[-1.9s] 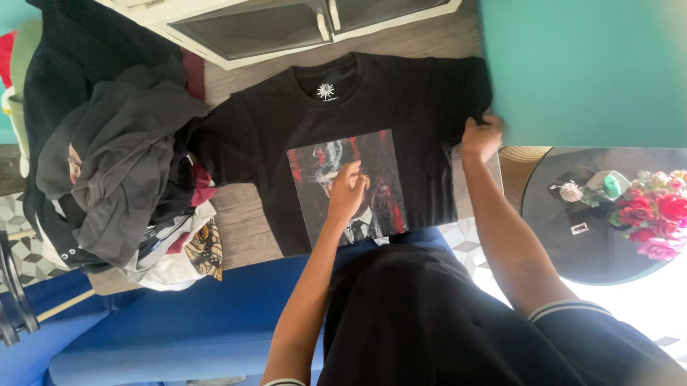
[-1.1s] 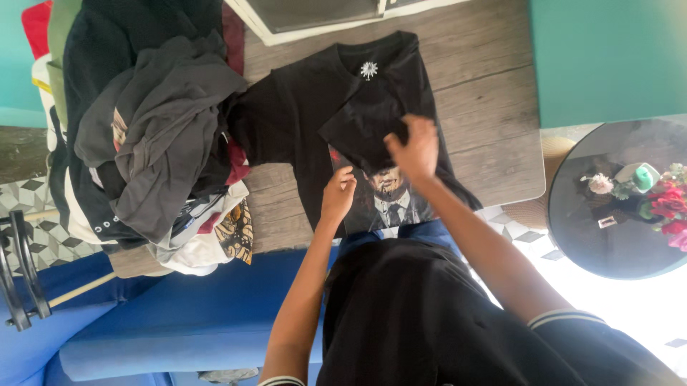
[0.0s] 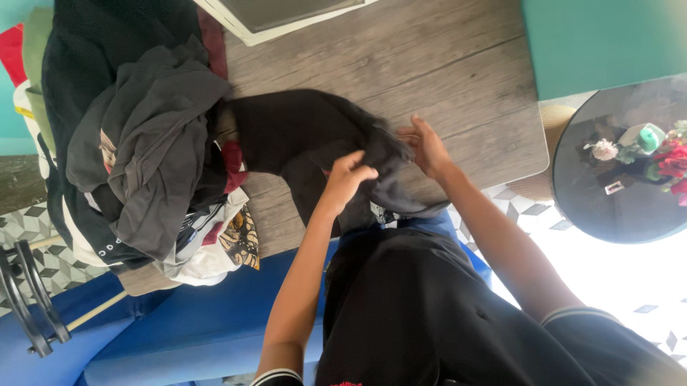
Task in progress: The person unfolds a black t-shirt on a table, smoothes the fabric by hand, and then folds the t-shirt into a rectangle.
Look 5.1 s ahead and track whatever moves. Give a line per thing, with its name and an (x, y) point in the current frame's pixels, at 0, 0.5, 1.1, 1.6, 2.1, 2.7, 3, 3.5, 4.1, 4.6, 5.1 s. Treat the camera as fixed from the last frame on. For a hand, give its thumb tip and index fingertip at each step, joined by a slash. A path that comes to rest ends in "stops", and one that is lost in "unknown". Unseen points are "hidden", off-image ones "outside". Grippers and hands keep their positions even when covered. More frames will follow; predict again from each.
black Peaky Blinders t-shirt: (341, 150) (389, 143) (388, 112) (385, 113) (385, 123) (375, 127) (382, 133) (388, 145) (384, 153) (395, 139) (397, 121)
left hand: (375, 172)/(380, 164) (335, 152)/(338, 133) (330, 61)/(326, 54) (363, 169)/(354, 163) (367, 201)/(373, 212) (380, 216)/(374, 212) (369, 217)/(364, 209) (356, 223)/(361, 216) (343, 237)/(340, 236) (376, 204)/(357, 180) (409, 139)/(398, 112)
right hand: (415, 119)/(398, 134) (448, 108)/(447, 108) (439, 53)/(439, 46) (424, 200)/(428, 188) (378, 240)/(372, 227) (392, 222)/(394, 217) (400, 221)/(393, 217) (379, 209)/(379, 216) (451, 202)/(450, 207) (460, 191)/(462, 185) (469, 145)/(483, 125)

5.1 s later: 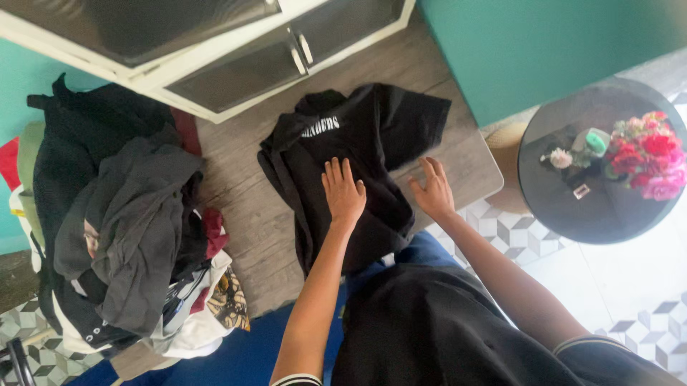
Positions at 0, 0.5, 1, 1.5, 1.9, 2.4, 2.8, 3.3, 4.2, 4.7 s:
black Peaky Blinders t-shirt: (343, 166) (343, 152) (347, 143) (352, 140) (352, 137) (348, 139) (349, 155) (329, 159) (339, 160) (333, 157)
left hand: (359, 180)/(343, 158) (319, 130)/(297, 114) (347, 125)/(327, 108) (342, 121)/(321, 104) (346, 125)/(325, 108) (272, 131)/(255, 117) (267, 129)/(260, 130) (226, 151)/(196, 147) (408, 215)/(399, 213) (415, 190)/(411, 193)
right hand: (413, 177)/(423, 157) (409, 122)/(416, 98) (385, 84)/(392, 57) (389, 71)/(396, 41) (383, 89)/(387, 61) (376, 131)/(377, 103) (379, 144)/(380, 118) (380, 146)/(382, 118) (431, 206)/(439, 202) (429, 213)/(420, 211)

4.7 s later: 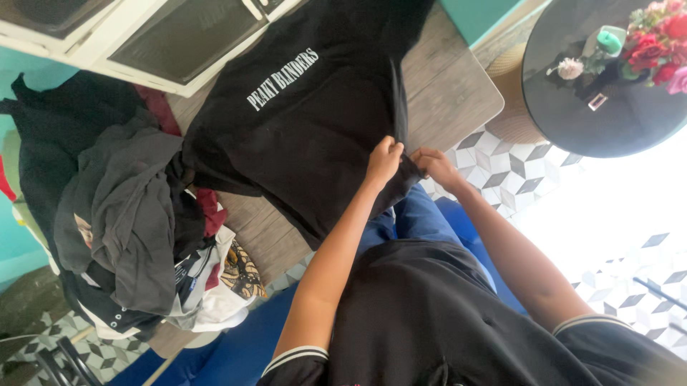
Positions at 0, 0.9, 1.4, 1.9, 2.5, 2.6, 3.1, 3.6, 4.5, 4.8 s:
left hand: (401, 143)/(398, 148) (402, 152)/(389, 134) (372, 179)/(355, 155) (311, 207)/(286, 194) (312, 194)/(291, 179) (299, 200)/(278, 185) (311, 170)/(287, 160) (317, 126)/(294, 113) (309, 113)/(284, 102) (288, 111)/(263, 104)
right hand: (419, 165)/(410, 165) (420, 169)/(407, 174) (456, 146)/(462, 143) (420, 144)/(432, 141) (428, 140)/(439, 140) (425, 141)/(438, 142) (426, 127)/(428, 120) (408, 68)/(408, 35) (361, 2)/outside (336, 67)/(325, 34)

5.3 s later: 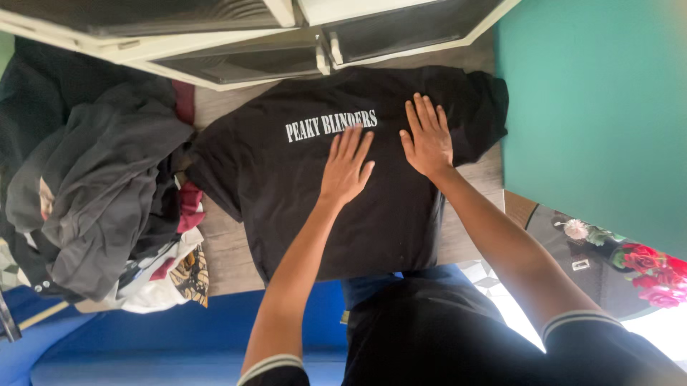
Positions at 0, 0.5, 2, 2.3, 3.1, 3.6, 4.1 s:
black Peaky Blinders t-shirt: (338, 174) (338, 174) (338, 174) (339, 180) (337, 188) (348, 191) (349, 189)
left hand: (371, 160)/(363, 129) (357, 132)/(342, 104) (305, 278)/(293, 260) (398, 289)/(396, 272) (415, 270)/(417, 275) (385, 268)/(375, 246) (371, 269)/(363, 243)
right hand: (403, 132)/(410, 102) (405, 130)/(414, 101) (438, 276)/(454, 269) (435, 268)/(441, 268) (414, 302)/(423, 293) (456, 292)/(450, 288) (446, 269)/(462, 265)

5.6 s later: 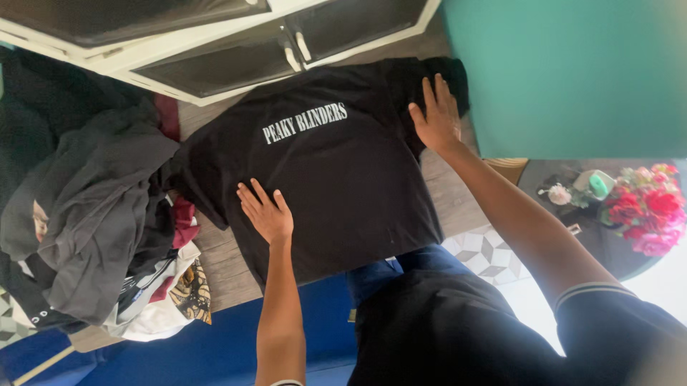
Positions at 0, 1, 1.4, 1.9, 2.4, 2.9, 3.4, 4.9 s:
left hand: (276, 189)/(250, 179) (276, 190)/(251, 181) (276, 193)/(249, 184) (203, 209)/(181, 199) (208, 203)/(182, 190) (205, 177)/(182, 160) (293, 220)/(281, 197) (329, 262)/(310, 243)
right hand: (412, 106)/(427, 78) (407, 106)/(418, 77) (337, 173)/(341, 142) (338, 181)/(340, 153) (335, 181)/(341, 156) (323, 196)/(327, 172) (292, 224)/(290, 196) (366, 263)/(362, 239)

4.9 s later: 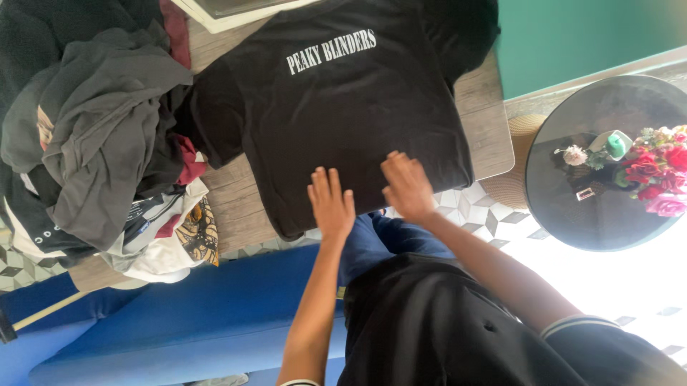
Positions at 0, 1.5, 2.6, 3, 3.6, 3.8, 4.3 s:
black Peaky Blinders t-shirt: (346, 109) (346, 109) (342, 96) (348, 97) (347, 100) (347, 95) (349, 89)
left hand: (347, 190)/(328, 170) (314, 167)/(296, 149) (435, 89)/(429, 83) (434, 42)/(410, 47) (442, 67)/(446, 36) (434, 69)/(435, 56) (402, 46)/(378, 36)
right hand: (387, 191)/(386, 164) (413, 163)/(411, 150) (479, 17)/(493, 18) (445, 46)/(445, 34) (429, 12)/(438, 6) (430, 4)/(437, 3) (444, 64)/(447, 51)

